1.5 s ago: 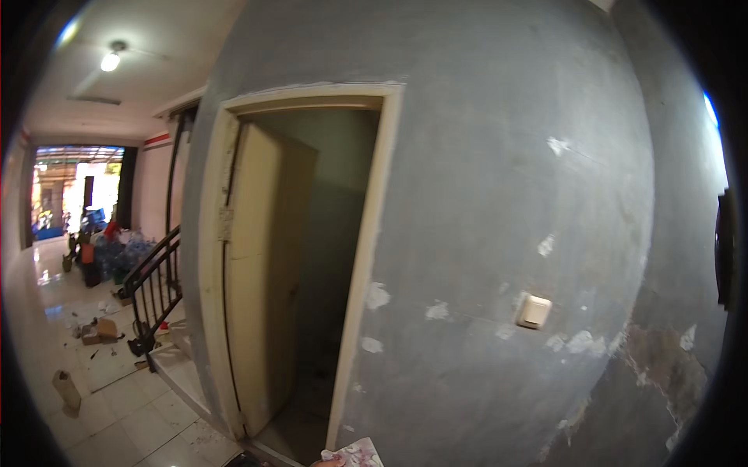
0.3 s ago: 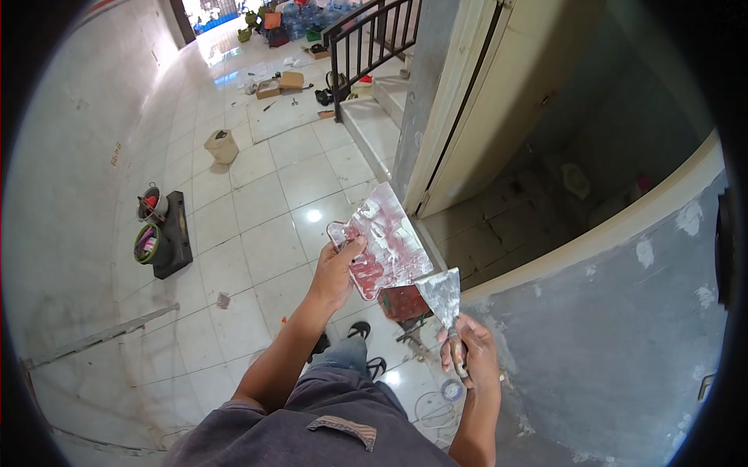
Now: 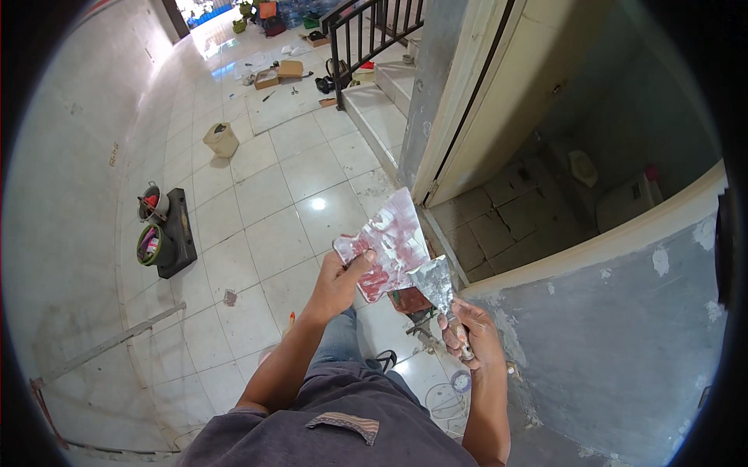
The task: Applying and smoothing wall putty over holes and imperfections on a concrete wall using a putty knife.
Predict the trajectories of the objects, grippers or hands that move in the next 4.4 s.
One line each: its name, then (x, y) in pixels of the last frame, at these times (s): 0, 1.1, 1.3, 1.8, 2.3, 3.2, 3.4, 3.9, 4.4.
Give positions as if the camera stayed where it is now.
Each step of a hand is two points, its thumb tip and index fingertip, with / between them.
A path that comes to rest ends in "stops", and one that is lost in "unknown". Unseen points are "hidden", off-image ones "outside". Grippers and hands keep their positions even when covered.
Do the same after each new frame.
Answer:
wide red plastic scraper: (383, 246) (351, 130) (353, 107) (351, 110) hidden hidden hidden hidden hidden
metal putty knife: (442, 297) (381, 161) (382, 121) (454, 7) hidden hidden hidden hidden hidden
left hand: (369, 254)/(375, 252) (330, 146)/(351, 126) (331, 121)/(348, 103) (340, 111)/(339, 118) (355, 82)/(350, 92) (359, 90)/(357, 98) (359, 89)/(355, 98) (357, 89)/(353, 96) (359, 97)/(357, 102)
right hand: (459, 303)/(443, 304) (396, 162)/(387, 162) (396, 125)/(384, 127) (460, 15)/(446, 18) unknown

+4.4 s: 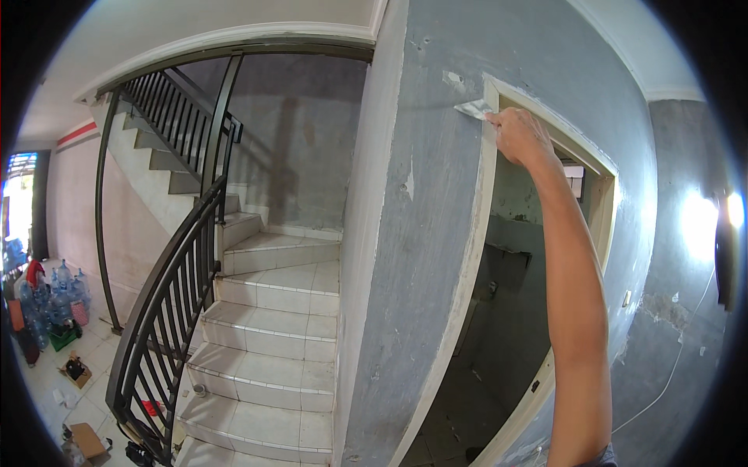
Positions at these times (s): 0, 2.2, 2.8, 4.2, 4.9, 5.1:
metal putty knife: (477, 111) outside outside (507, 240) (487, 89) (483, 85)
right hand: (500, 123)/(497, 121) outside outside (515, 261)/(500, 248) (493, 110)/(491, 100) (494, 109)/(492, 95)

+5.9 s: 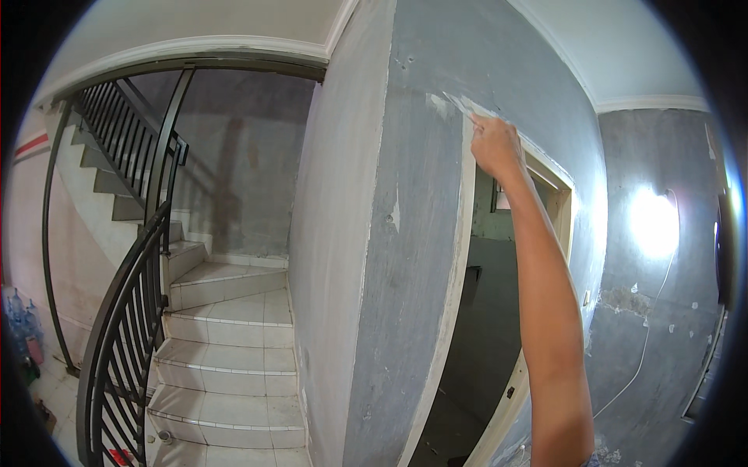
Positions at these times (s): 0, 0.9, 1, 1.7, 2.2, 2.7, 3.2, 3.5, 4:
metal putty knife: (463, 107) (455, 97) (448, 106) (438, 92) (458, 136) (451, 103) (450, 95) (451, 163) (450, 383)
right hand: (477, 128)/(471, 119) (471, 116)/(462, 105) (461, 126)/(455, 112) (476, 105)/(452, 94) (492, 147)/(472, 135) (492, 117)/(466, 107) (484, 113)/(460, 98) (491, 182)/(471, 169) (465, 401)/(442, 396)

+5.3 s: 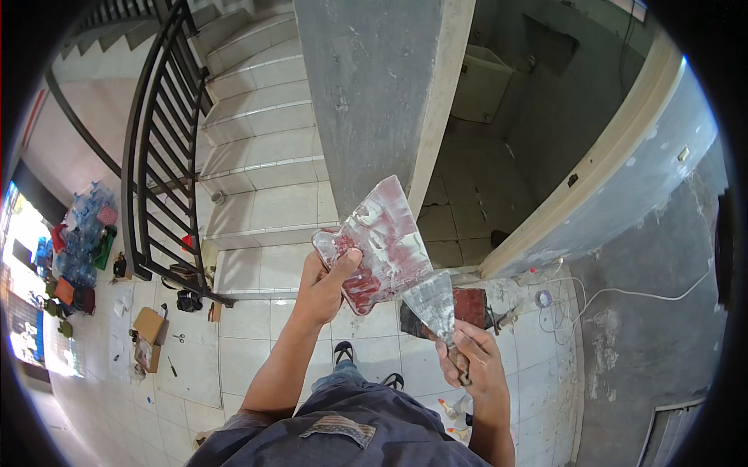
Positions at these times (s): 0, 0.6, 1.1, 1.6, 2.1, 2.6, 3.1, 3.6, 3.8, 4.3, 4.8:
wide red plastic scraper: (376, 246) (379, 267) (368, 294) (319, 258) hidden hidden hidden hidden hidden hidden hidden
metal putty knife: (438, 315) (417, 312) (421, 292) outside hidden hidden hidden hidden hidden hidden hidden
left hand: (354, 250)/(359, 242) (363, 276)/(365, 283) (362, 299)/(367, 292) (307, 269)/(307, 278) (285, 237)/(290, 246) (280, 231)/(285, 240) (279, 234)/(283, 243) (280, 238)/(284, 245) (278, 239)/(282, 245) (269, 242)/(272, 245) (266, 245)/(269, 248)
right hand: (461, 329)/(441, 334) (438, 326)/(419, 336) (448, 305)/(426, 320) outside unknown

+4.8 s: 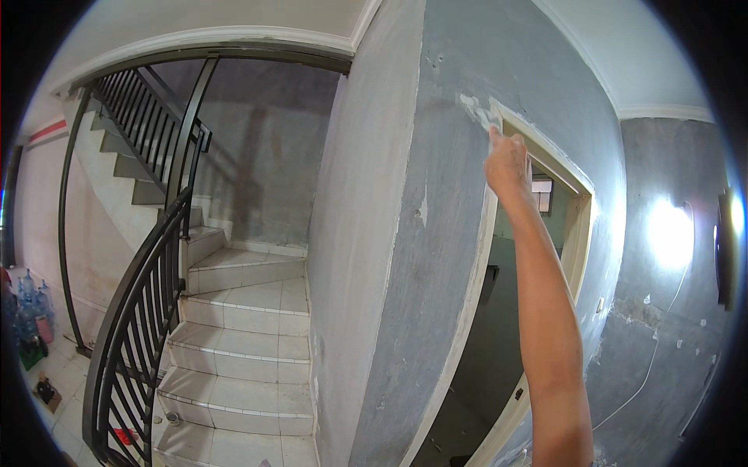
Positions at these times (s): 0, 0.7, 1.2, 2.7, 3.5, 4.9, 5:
metal putty knife: (486, 119) (473, 98) (473, 92) (491, 429) outside outside outside
right hand: (498, 149)/(494, 130) (509, 126)/(485, 103) (524, 112)/(489, 96) (504, 443)/(487, 437) outside outside outside

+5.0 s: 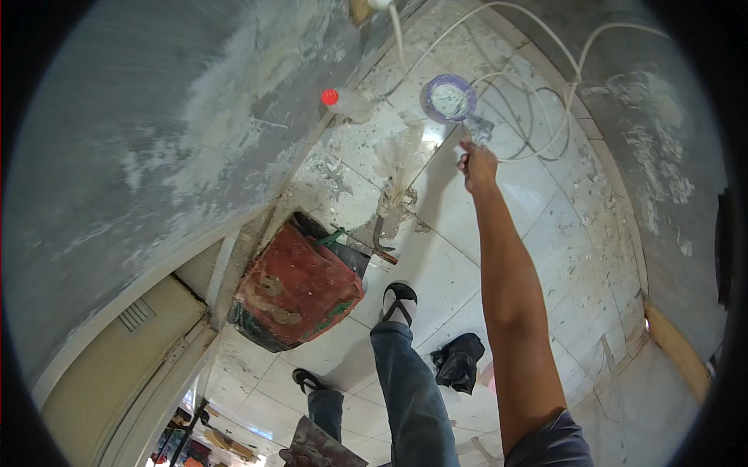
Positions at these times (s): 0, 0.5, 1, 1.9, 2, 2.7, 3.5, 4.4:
wide red plastic scraper: (318, 448) (330, 435) (306, 448) (291, 431) (292, 428) (323, 386) (328, 389) (328, 399)
metal putty knife: (477, 133) (509, 123) (475, 330) (348, 357) (346, 361) (318, 361) (332, 362) (330, 376)
small purple bowl of putty: (449, 99) (469, 107) (428, 335) (297, 384) stops
left hand: (298, 454)/(309, 461) (313, 439)/(317, 437) (293, 451)/(295, 449) (283, 438)/(285, 437) (285, 432)/(288, 431) (323, 387)/(313, 372) (326, 389)/(311, 369) (321, 401)/(321, 395)
right hand: (469, 144)/(464, 146) (477, 130)/(480, 134) (457, 333)/(456, 335) (349, 369)/(355, 364) (347, 372)/(352, 365) (327, 374)/(327, 365) (341, 374)/(340, 367) (339, 388)/(339, 378)

